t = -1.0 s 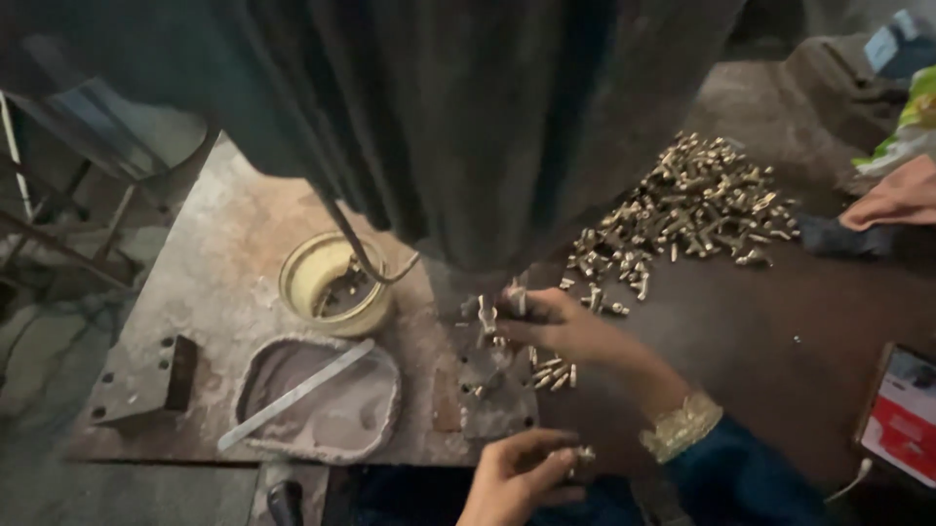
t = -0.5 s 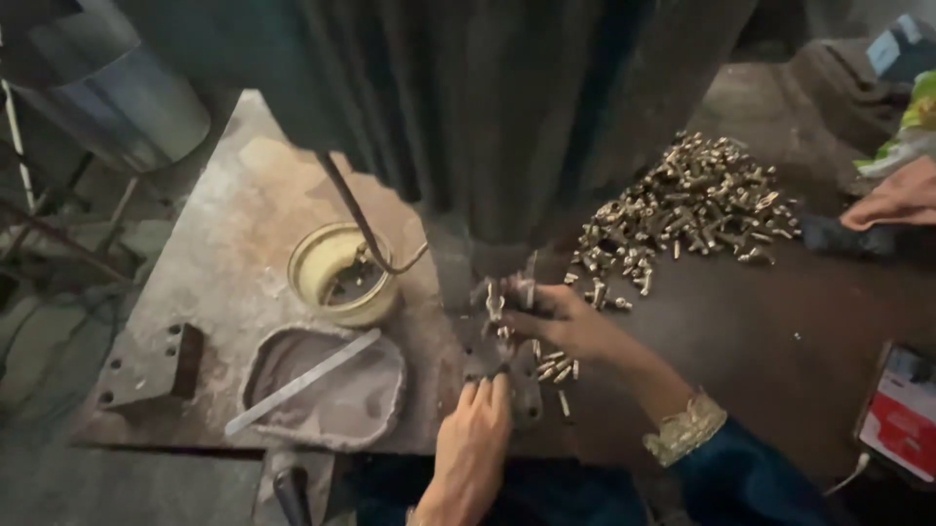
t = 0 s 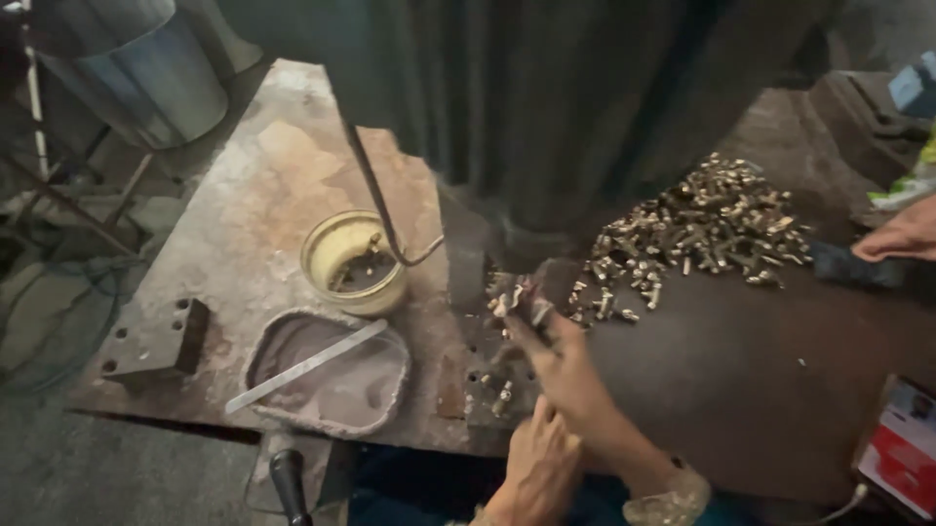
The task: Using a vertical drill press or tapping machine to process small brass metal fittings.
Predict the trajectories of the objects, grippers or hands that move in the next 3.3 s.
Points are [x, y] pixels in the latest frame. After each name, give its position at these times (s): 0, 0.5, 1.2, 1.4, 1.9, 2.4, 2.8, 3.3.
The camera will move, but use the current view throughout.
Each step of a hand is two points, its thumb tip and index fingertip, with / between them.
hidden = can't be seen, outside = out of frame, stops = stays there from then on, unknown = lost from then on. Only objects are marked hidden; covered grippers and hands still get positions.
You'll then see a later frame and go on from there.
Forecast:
small brass tube: hidden hidden hidden [400, 385] [498, 414] [486, 395] [477, 379] [503, 319]
left hand: [580, 432]/[582, 416] [597, 446]/[603, 428] [391, 401]/[393, 394] [382, 388]/[385, 377] [495, 440]/[487, 428] [502, 386]/[501, 364] [473, 390]/[471, 370] [487, 364]/[500, 323]
right hand: [513, 323]/[506, 302] [527, 321]/[520, 310] [526, 316]/[514, 304] [527, 317]/[516, 305] [526, 314]/[515, 307] [522, 320]/[514, 309] [524, 319]/[510, 307] [536, 359]/[531, 337]

